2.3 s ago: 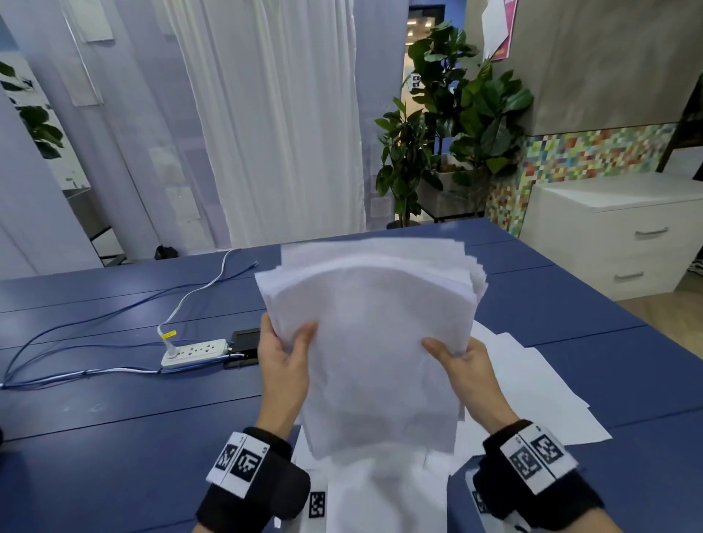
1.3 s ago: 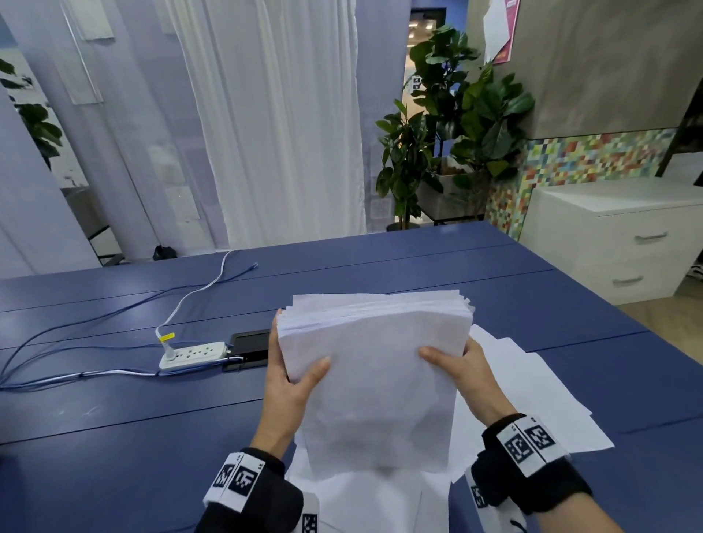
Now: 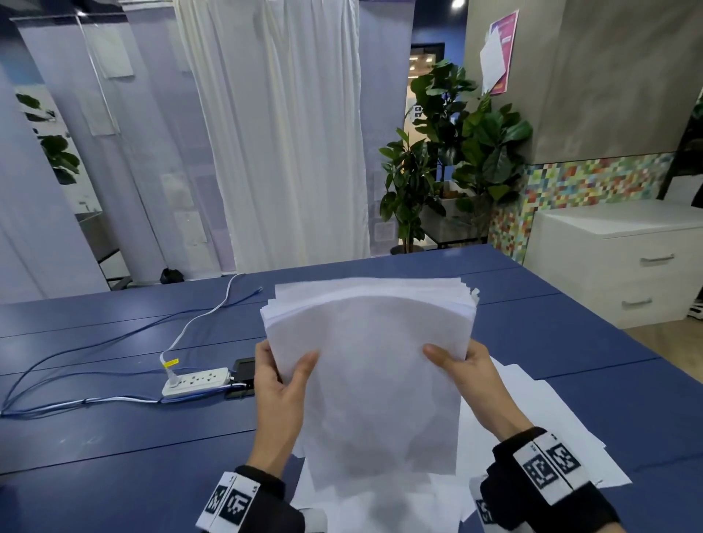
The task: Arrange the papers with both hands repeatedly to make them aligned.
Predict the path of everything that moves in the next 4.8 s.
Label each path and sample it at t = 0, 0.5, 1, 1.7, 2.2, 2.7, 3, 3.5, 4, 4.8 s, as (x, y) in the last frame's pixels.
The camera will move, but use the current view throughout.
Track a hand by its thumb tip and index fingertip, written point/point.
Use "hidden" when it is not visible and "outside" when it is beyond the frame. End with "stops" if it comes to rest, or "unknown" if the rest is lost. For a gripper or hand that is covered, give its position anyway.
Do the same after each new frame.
stack of white papers: (376, 381) (377, 402) (370, 410) (368, 418) (363, 419) (367, 404) (387, 396) (397, 444) (376, 448) (372, 396)
left hand: (314, 354)/(296, 343) (328, 377)/(317, 359) (317, 374)/(308, 360) (322, 387)/(313, 368) (316, 380)/(310, 367) (307, 426)/(296, 419) (285, 397)/(281, 385) (313, 446)/(308, 422) (321, 430)/(308, 427) (310, 378)/(290, 361)
right hand: (418, 348)/(419, 340) (420, 366)/(419, 353) (424, 361)/(428, 334) (410, 375)/(411, 359) (371, 340)/(413, 263) (384, 332)/(387, 323) (463, 340)/(462, 334) (472, 420)/(487, 417) (424, 430)/(427, 386) (411, 371)/(416, 356)

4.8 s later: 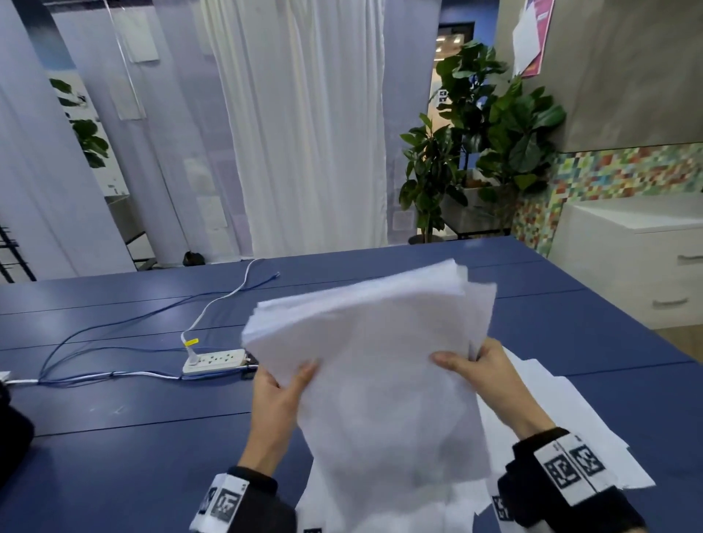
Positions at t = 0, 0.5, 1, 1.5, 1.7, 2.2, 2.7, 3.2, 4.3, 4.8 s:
stack of white papers: (384, 385) (389, 423) (396, 363) (406, 409) (403, 390) (399, 382) (388, 393) (390, 404) (409, 407) (408, 425)
left hand: (323, 363)/(304, 346) (344, 385)/(317, 355) (329, 323)/(320, 313) (365, 381)/(351, 363) (353, 361)/(343, 344) (346, 339)/(339, 321) (328, 351)/(319, 336) (339, 369)/(333, 350) (326, 397)/(311, 376) (326, 404)/(312, 384)
right hand: (426, 362)/(431, 347) (465, 361)/(438, 310) (449, 333)/(452, 329) (448, 374)/(452, 356) (447, 352)/(452, 345) (445, 337)/(447, 325) (441, 350)/(440, 344) (420, 332)/(471, 273) (490, 396)/(500, 382) (483, 403)/(496, 385)

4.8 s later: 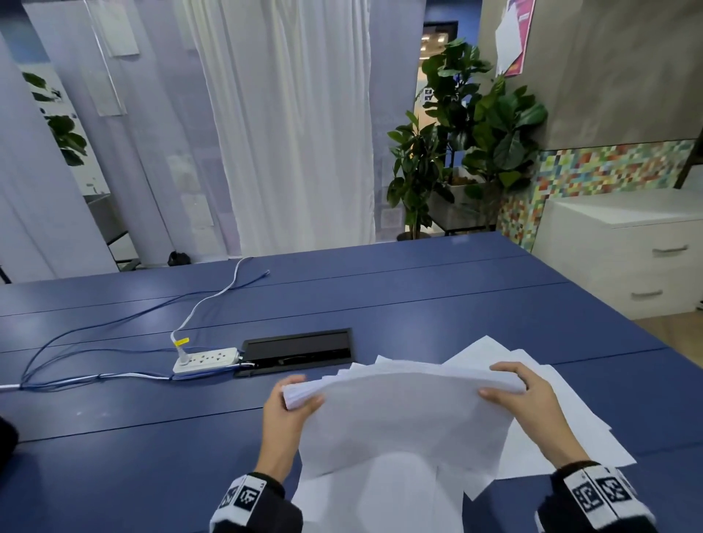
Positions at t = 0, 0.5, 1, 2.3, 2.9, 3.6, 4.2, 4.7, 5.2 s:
stack of white papers: (403, 414) (389, 413) (390, 337) (420, 434) (393, 461) (392, 397) (385, 399) (384, 388) (393, 382)
left hand: (322, 397)/(308, 378) (315, 398)/(312, 398) (327, 345)/(312, 330) (369, 431)/(362, 423) (323, 438)/(314, 424) (345, 395)/(339, 365) (346, 389)/(337, 396) (345, 370)/(326, 346) (346, 403)/(338, 382)
right hand: (475, 391)/(486, 373) (385, 384)/(382, 373) (437, 326)/(433, 319) (453, 432)/(453, 428) (428, 440)/(435, 437) (420, 407)/(425, 404) (422, 396)/(423, 386) (418, 378)/(420, 370) (426, 402)/(426, 401)

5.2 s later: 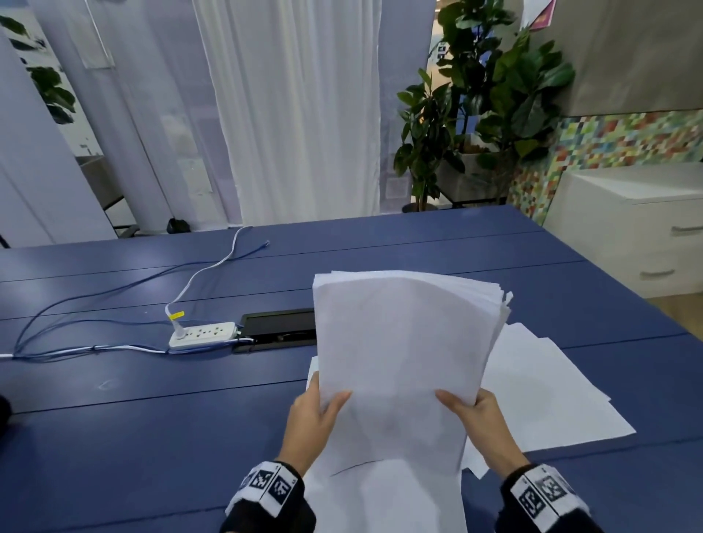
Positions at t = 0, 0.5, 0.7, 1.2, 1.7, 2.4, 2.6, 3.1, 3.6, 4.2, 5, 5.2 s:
stack of white papers: (400, 368) (399, 371) (415, 401) (404, 427) (386, 402) (399, 409) (400, 415) (397, 405) (393, 418) (379, 372) (420, 434) (398, 445)
left hand: (349, 389)/(341, 367) (343, 360)/(339, 338) (345, 417)/(346, 419) (350, 467)/(341, 438) (306, 429)/(305, 404) (308, 413)/(298, 376) (322, 419)/(300, 375) (314, 394)/(303, 374) (318, 410)/(320, 394) (320, 344)/(304, 326) (296, 428)/(277, 419) (299, 437)/(289, 421)
right hand: (435, 391)/(435, 389) (444, 351)/(441, 347) (459, 392)/(460, 387) (473, 437)/(473, 433) (475, 417)/(466, 394) (486, 397)/(484, 366) (487, 397)/(486, 376) (473, 387)/(479, 369) (383, 398)/(378, 378) (416, 362)/(420, 343) (458, 412)/(457, 408) (428, 429)/(459, 427)

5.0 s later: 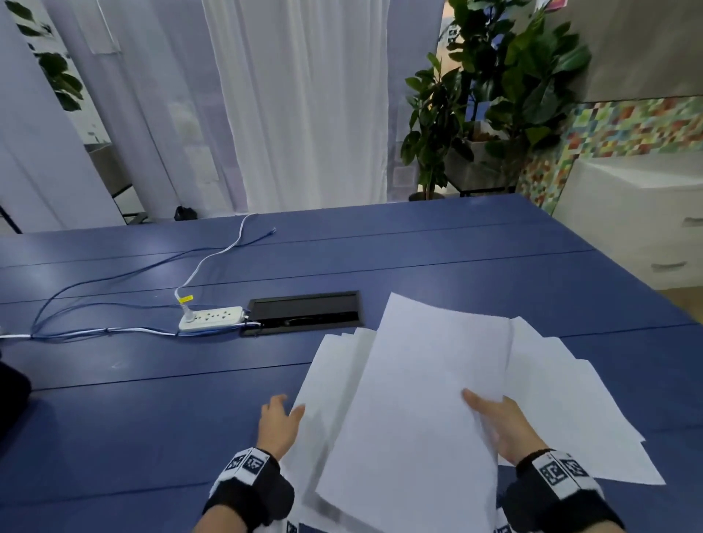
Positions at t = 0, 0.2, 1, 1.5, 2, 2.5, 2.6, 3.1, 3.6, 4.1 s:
stack of white papers: (423, 415) (402, 427) (361, 386) (368, 353) (363, 355) (370, 364) (368, 362) (365, 376) (367, 385) (367, 360)
left hand: (302, 408)/(284, 400) (305, 417)/(295, 402) (327, 389)/(324, 366) (306, 378)/(304, 348) (307, 382)/(299, 332) (336, 353)/(298, 324) (324, 352)/(293, 317) (305, 354)/(236, 297) (303, 373)/(289, 352) (311, 328)/(295, 313)
right hand: (461, 395)/(460, 392) (431, 411)/(461, 411) (407, 386)/(438, 370) (413, 368)/(415, 337) (404, 364)/(412, 322) (405, 386)/(415, 350) (405, 381)/(415, 345) (406, 377)/(410, 359) (406, 392)/(408, 361) (403, 343)/(412, 329)

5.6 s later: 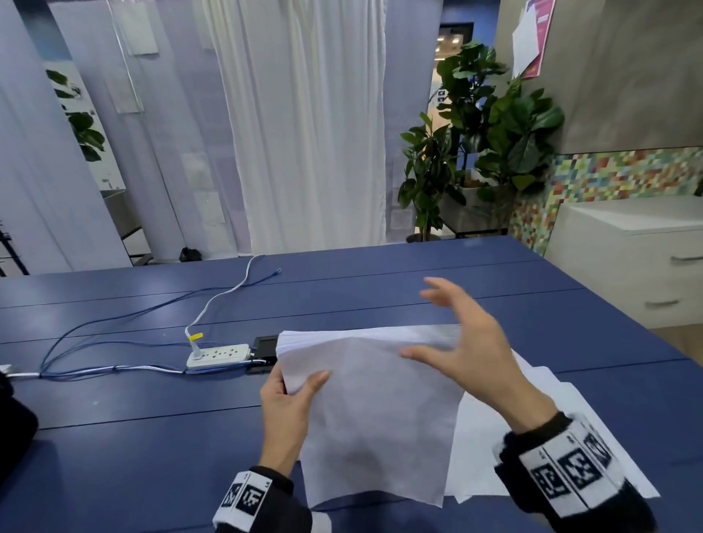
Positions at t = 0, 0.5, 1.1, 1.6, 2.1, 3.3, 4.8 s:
stack of white papers: (376, 412) (385, 395) (396, 446) (398, 439) (390, 368) (371, 406) (315, 400)
left hand: (323, 374)/(314, 361) (315, 439)/(308, 420) (315, 431)/(300, 404) (332, 399)/(330, 393) (313, 384)/(261, 349) (335, 386)/(326, 376) (272, 383)/(260, 368)
right hand: (398, 348)/(419, 274) (390, 328)/(416, 327) (470, 416)/(482, 387) (413, 403)/(410, 383) (432, 373)/(434, 350) (410, 411)/(413, 377) (347, 389)/(353, 376)

